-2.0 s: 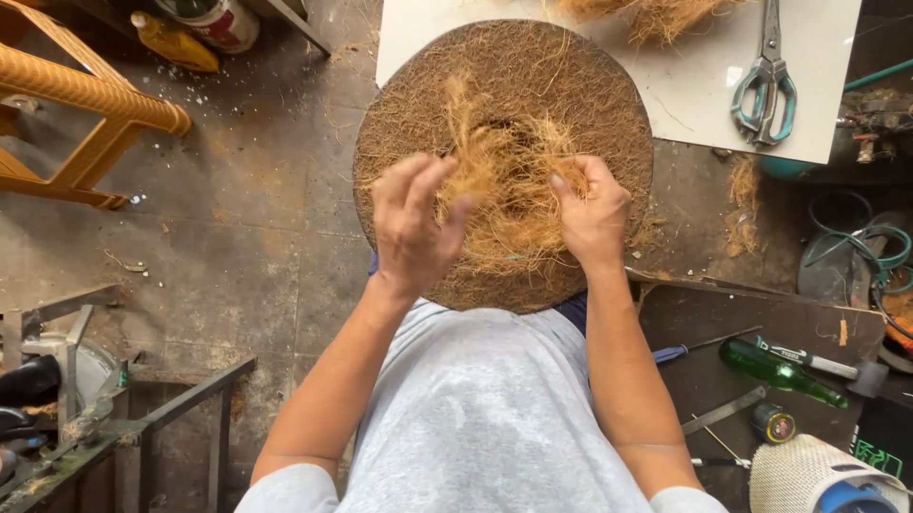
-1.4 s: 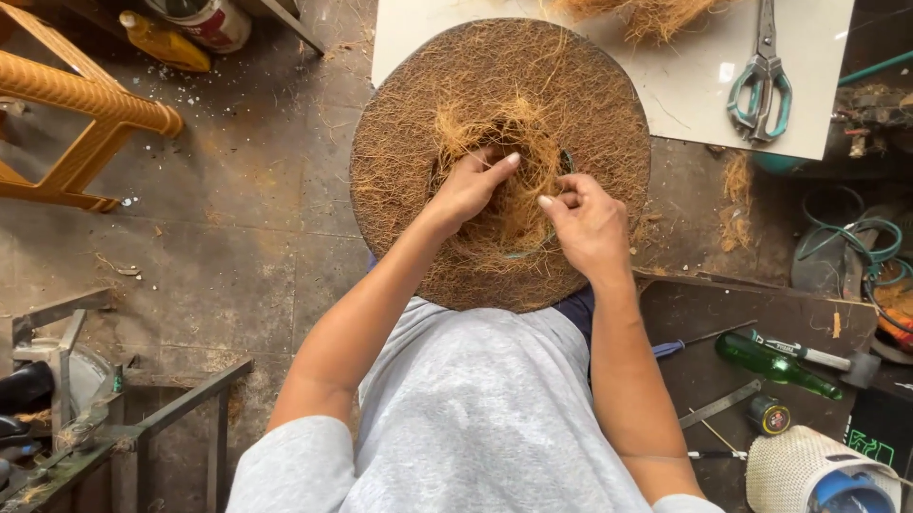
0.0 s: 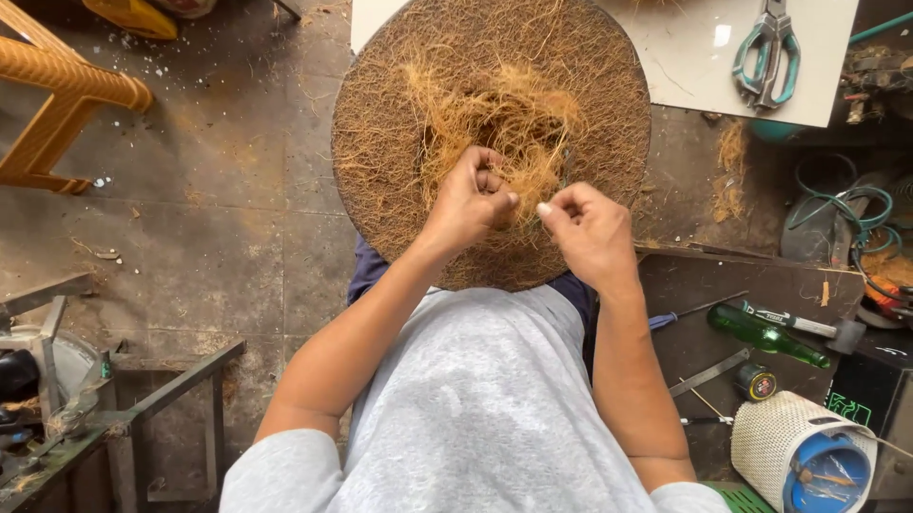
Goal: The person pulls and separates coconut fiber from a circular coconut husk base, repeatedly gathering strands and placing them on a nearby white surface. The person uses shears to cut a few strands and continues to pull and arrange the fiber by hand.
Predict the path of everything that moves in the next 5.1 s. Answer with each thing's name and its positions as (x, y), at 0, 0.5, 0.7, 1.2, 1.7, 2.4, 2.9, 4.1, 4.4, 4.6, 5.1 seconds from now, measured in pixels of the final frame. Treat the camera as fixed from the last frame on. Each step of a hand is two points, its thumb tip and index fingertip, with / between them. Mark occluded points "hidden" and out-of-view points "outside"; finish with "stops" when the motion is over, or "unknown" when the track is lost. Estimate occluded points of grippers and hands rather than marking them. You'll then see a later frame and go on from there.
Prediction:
teal-handled shears: (769, 37) (769, 37) (769, 37) (769, 37) (769, 37) (778, 31) (768, 57) (727, 112) (747, 55) (742, 76) (742, 76)
loose coconut fiber bunch: (502, 140) (507, 140) (504, 146) (500, 149) (494, 144) (513, 155) (510, 151) (489, 155) (493, 152) (497, 157) (518, 166)
left hand: (511, 201)/(501, 164) (518, 201)/(507, 168) (516, 208)/(514, 178) (517, 207)/(519, 177) (544, 177)/(540, 180) (569, 139)/(565, 159) (564, 131)/(567, 147) (540, 185)/(544, 180) (505, 208)/(523, 190) (512, 193)/(516, 187) (511, 178)/(510, 170)
right hand: (546, 206)/(550, 208) (543, 208)/(542, 216) (556, 205)/(550, 213) (566, 196)/(560, 205) (566, 174)/(565, 166) (777, 49)/(786, 41) (745, 91)/(758, 103) (725, 143)/(743, 135) (741, 93)/(749, 88) (582, 179)/(595, 143) (585, 173)/(584, 174)

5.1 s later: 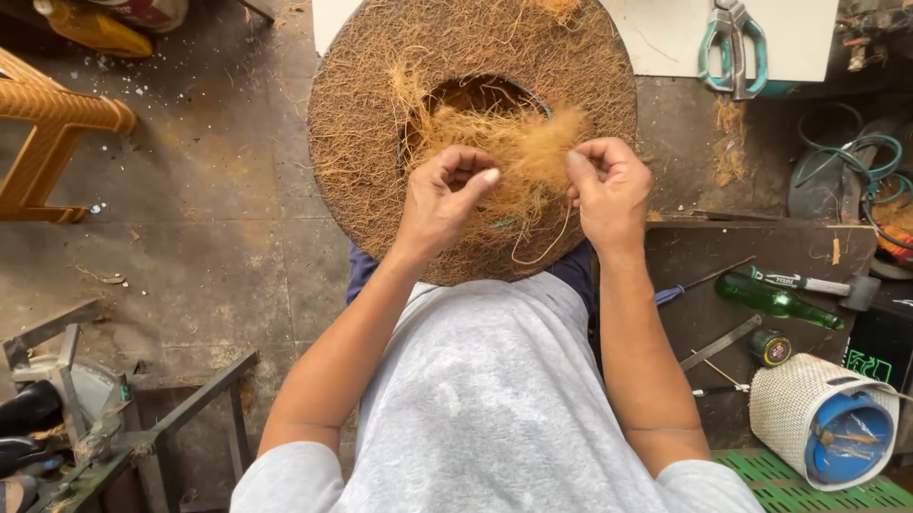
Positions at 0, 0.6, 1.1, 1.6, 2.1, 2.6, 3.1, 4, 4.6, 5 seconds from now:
loose coconut fiber bunch: (499, 154) (483, 134) (493, 141) (479, 133) (465, 127) (461, 137) (465, 129) (474, 140) (476, 142) (472, 135)
left hand: (492, 168)/(491, 159) (480, 135)/(453, 121) (462, 125)/(461, 135) (494, 169)/(499, 159) (473, 104)/(491, 138) (462, 134)/(434, 130) (481, 231)/(462, 201) (483, 259)/(480, 202) (470, 228)/(459, 215) (464, 209)/(447, 223)
right hand: (569, 154)/(569, 155) (533, 137)/(531, 138) (567, 132)/(561, 134) (533, 142)/(523, 140) (497, 145)/(477, 131) (483, 151)/(488, 124) (476, 184)/(483, 172) (587, 162)/(596, 146) (552, 189)/(560, 162) (509, 191)/(497, 202)

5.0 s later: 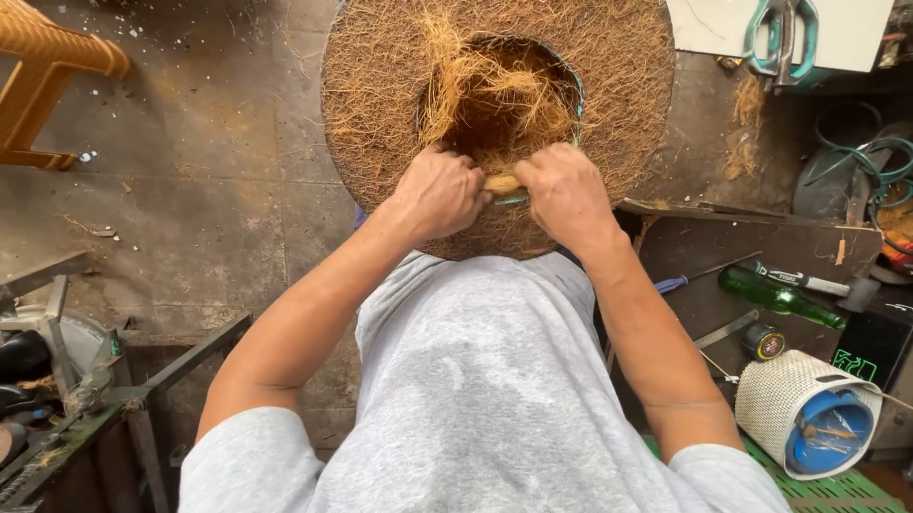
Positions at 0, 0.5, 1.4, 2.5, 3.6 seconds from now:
left hand: (485, 184)/(464, 197) (491, 79)/(482, 98) (488, 204)/(504, 168) (485, 172)/(490, 174) (483, 72)/(480, 88)
right hand: (533, 168)/(519, 179) (504, 99)/(494, 86) (536, 161)/(536, 165) (529, 176)/(513, 162) (463, 204)/(478, 172)

